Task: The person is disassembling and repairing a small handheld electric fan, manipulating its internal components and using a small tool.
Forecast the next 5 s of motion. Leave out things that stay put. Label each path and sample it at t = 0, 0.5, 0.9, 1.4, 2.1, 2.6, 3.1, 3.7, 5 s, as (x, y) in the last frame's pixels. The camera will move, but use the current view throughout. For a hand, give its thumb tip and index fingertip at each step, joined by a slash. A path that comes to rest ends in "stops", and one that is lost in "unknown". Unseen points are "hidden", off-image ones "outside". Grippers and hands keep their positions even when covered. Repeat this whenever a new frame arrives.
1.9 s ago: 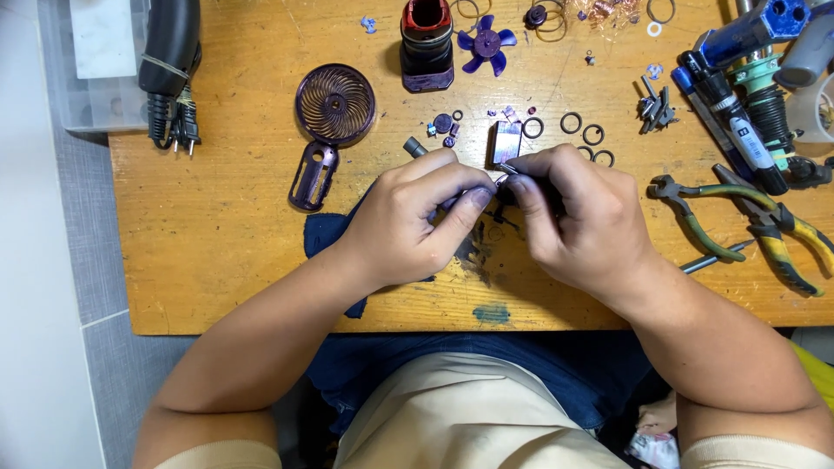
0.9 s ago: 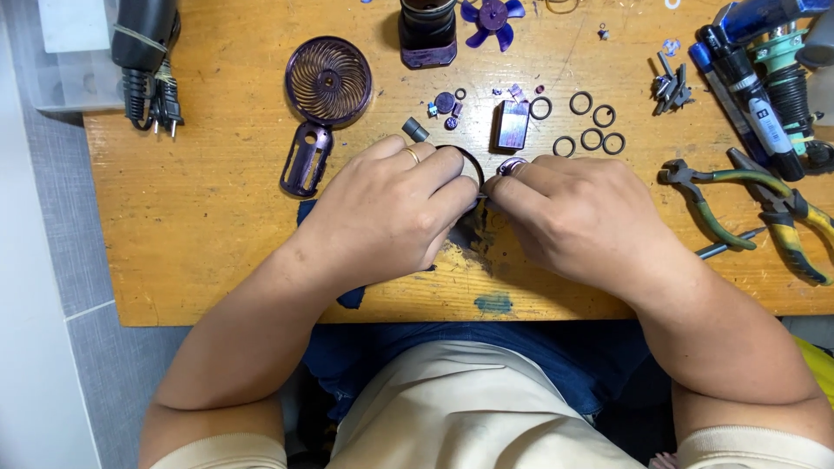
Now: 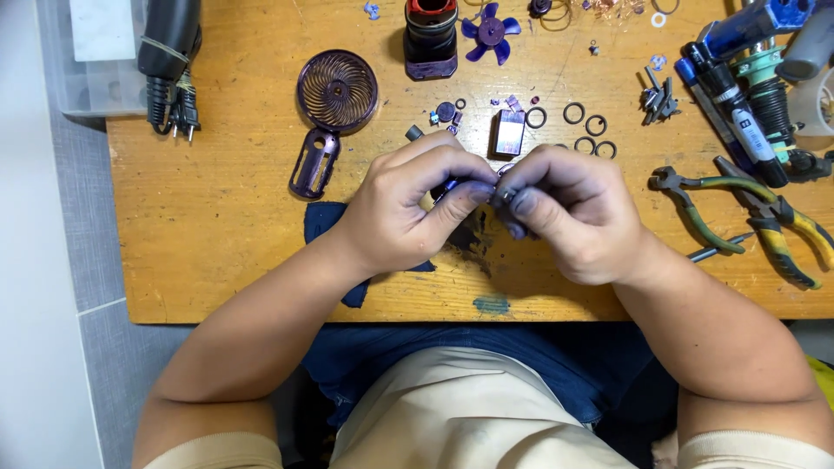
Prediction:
small blue motor armature with copper wire: (493, 184) (495, 173) (477, 191) (457, 212) (467, 193) (478, 180) (483, 181) hidden (484, 183)
small metal nail clipper: (506, 197) (505, 161) (490, 193) (481, 222) (493, 218) (505, 170) (501, 155) (493, 183) (507, 229)
left hand: (486, 189)/(491, 179) (488, 180)/(483, 170) (474, 201)/(457, 204) (463, 220)/(469, 212) (487, 206)/(497, 191) (488, 184)/(489, 166) (490, 185)/(484, 168) (463, 197)/(476, 177) (486, 200)/(485, 174)
right hand: (516, 199)/(503, 200) (515, 170)/(508, 164) (528, 195)/(522, 197) (518, 213)/(504, 215) (506, 218)/(497, 221) (513, 172)/(505, 179) (515, 164)/(511, 155) (517, 188)/(530, 195) (517, 229)/(493, 224)

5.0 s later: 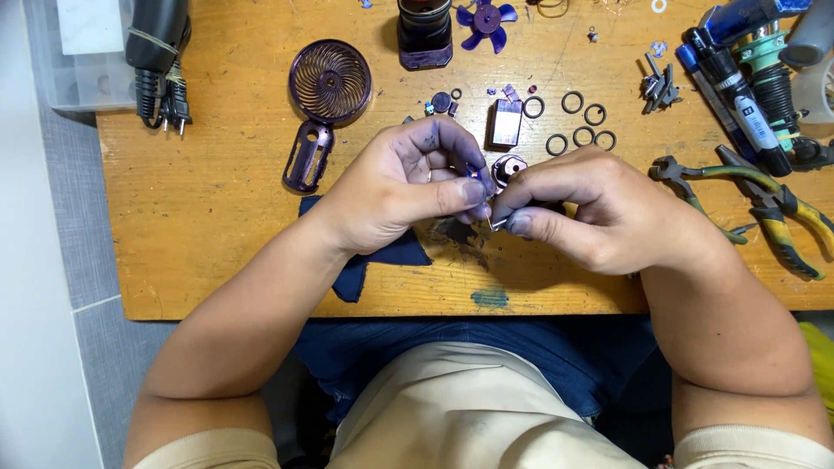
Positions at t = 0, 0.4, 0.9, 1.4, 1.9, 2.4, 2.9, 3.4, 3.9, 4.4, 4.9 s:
small metal nail clipper: (500, 223) (503, 217) (491, 219) (531, 130) (500, 182) (473, 229) (552, 128) (523, 178) (496, 225) (525, 126) (514, 157)
left hand: (479, 193)/(478, 167) (482, 185)/(474, 154) (487, 184)/(479, 156) (491, 184)/(493, 165) (482, 190)/(489, 177) (483, 190)/(484, 164) (490, 187)/(489, 166) (486, 194)/(493, 177) (482, 177)/(482, 151) (489, 178)/(489, 160) (480, 183)/(490, 171)
right hand: (510, 222)/(487, 218) (512, 215)/(503, 227) (502, 218)/(496, 231) (540, 134)/(528, 141) (513, 165)/(508, 161) (483, 227)/(479, 221) (556, 135)/(546, 145) (526, 194)/(504, 181) (504, 220)/(490, 222) (530, 134)/(527, 133) (491, 196)/(497, 191)

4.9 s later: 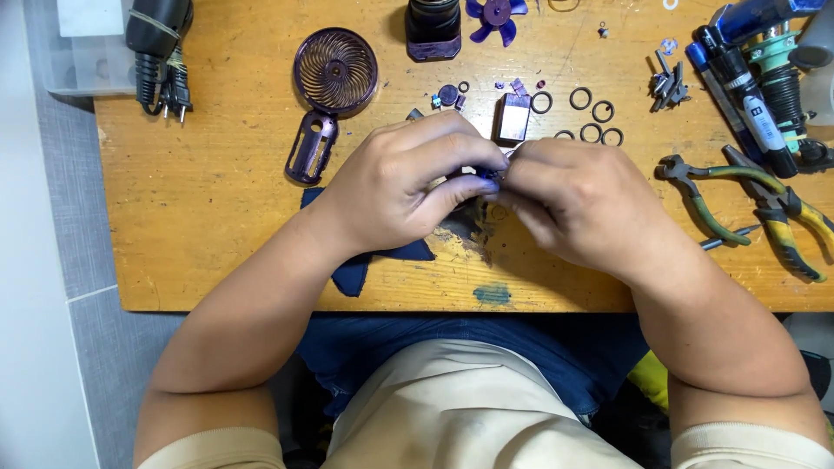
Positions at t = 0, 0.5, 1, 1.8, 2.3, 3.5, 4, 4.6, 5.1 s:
small blue motor armature with copper wire: (490, 176) (483, 143) (476, 134) (459, 115) (466, 124) (466, 122) (479, 160) (490, 164) (494, 155)
small metal nail clipper: (524, 152) (511, 183) (581, 116) (517, 147) (519, 148) (549, 111) (527, 130) (480, 212) (537, 170)
left hand: (491, 177)/(501, 165) (488, 159)/(488, 133) (483, 149)/(481, 122) (471, 131)/(460, 105) (477, 138)/(467, 112) (469, 142)/(478, 104) (486, 168)/(488, 146) (488, 173)/(500, 146) (494, 168)/(504, 139)
right hand: (498, 192)/(505, 186) (517, 191)/(506, 170) (565, 132)/(564, 103) (520, 166)/(509, 128) (524, 164)/(512, 133) (555, 126)/(545, 117) (533, 144)/(524, 130) (505, 216)/(481, 200) (536, 176)/(515, 178)

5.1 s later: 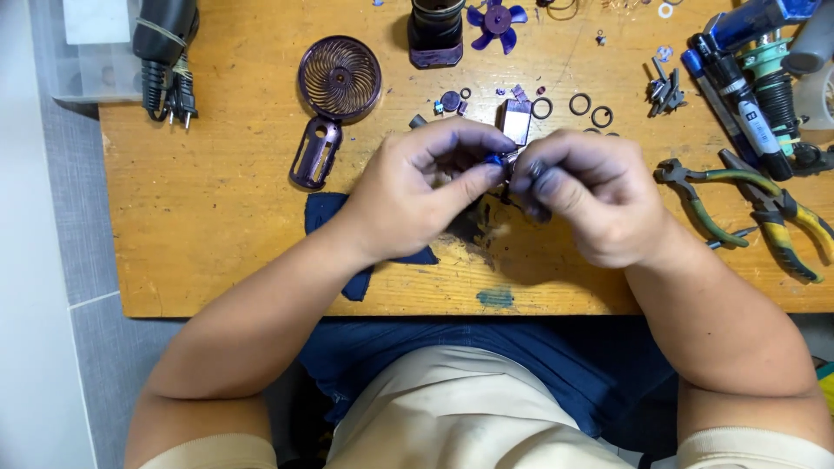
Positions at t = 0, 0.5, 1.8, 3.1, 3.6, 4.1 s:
small blue motor armature with copper wire: (496, 160) hidden (483, 153) (471, 178) (475, 151) (489, 164)
small metal nail clipper: (538, 175) (514, 138) (516, 161) (489, 175) (477, 198) (492, 228)
left hand: (497, 173)/(506, 145) (480, 169)/(514, 155) (488, 167)/(495, 140) (471, 188)/(459, 173) (472, 161)/(483, 151) (490, 174)/(505, 155)
right hand: (538, 181)/(517, 183) (527, 155)/(514, 132) (516, 165)/(502, 170) (524, 181)/(497, 168) (509, 203)/(482, 189) (502, 229)/(485, 231)

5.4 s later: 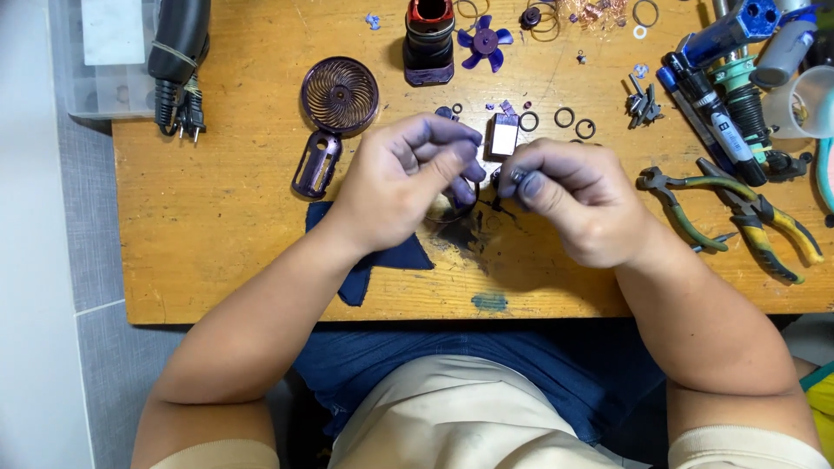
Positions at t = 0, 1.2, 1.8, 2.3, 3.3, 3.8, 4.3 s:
small blue motor armature with copper wire: (467, 147) (485, 172) (483, 178) (481, 172) (457, 127) (455, 119) (473, 157)
small metal nail clipper: (519, 177) (542, 172) (527, 180) (543, 150) (571, 137) (544, 186) (580, 177)
left hand: (468, 150)/(480, 141) (476, 178)/(501, 137) (472, 192)/(495, 99) (479, 185)/(506, 122) (447, 131)/(468, 108) (458, 138)/(464, 98) (476, 160)/(490, 140)
right hand: (519, 170)/(501, 189) (544, 175)/(526, 183) (529, 181)/(515, 186) (543, 156)/(529, 161) (570, 142)/(549, 152) (544, 186)/(529, 194) (578, 179)/(554, 185)

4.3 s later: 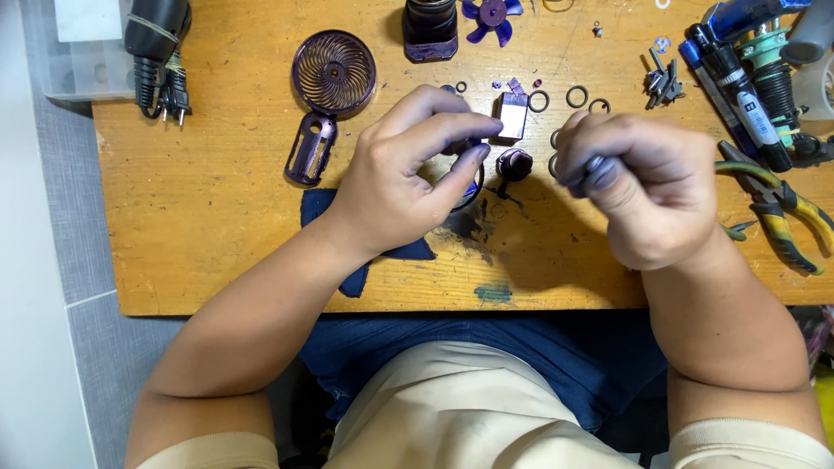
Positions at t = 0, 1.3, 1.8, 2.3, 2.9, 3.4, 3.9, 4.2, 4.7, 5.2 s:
small blue motor armature with copper wire: (477, 143) (472, 120) (430, 105) (462, 121) hidden hidden (488, 211) hidden hidden hidden
small metal nail clipper: (593, 167) (654, 95) (646, 101) (641, 169) (551, 89) (501, 158) (494, 157) (498, 184) (508, 247) (531, 111)
left hand: (480, 147)/(495, 125) (477, 140)/(483, 103) (430, 116)/(435, 94) (474, 135)/(472, 93) (476, 198)/(504, 182) (467, 195)/(496, 194) (482, 208)/(503, 212) (475, 196)/(491, 194) (459, 153)/(479, 144) (461, 185)/(488, 183)
right hand: (592, 170)/(564, 174) (650, 108)/(621, 112) (642, 117)/(616, 119) (629, 176)/(599, 181) (571, 106)/(561, 88) (533, 179)/(526, 162) (523, 166)/(530, 171) (517, 194)/(505, 201) (516, 237)/(495, 245) (557, 115)/(548, 108)

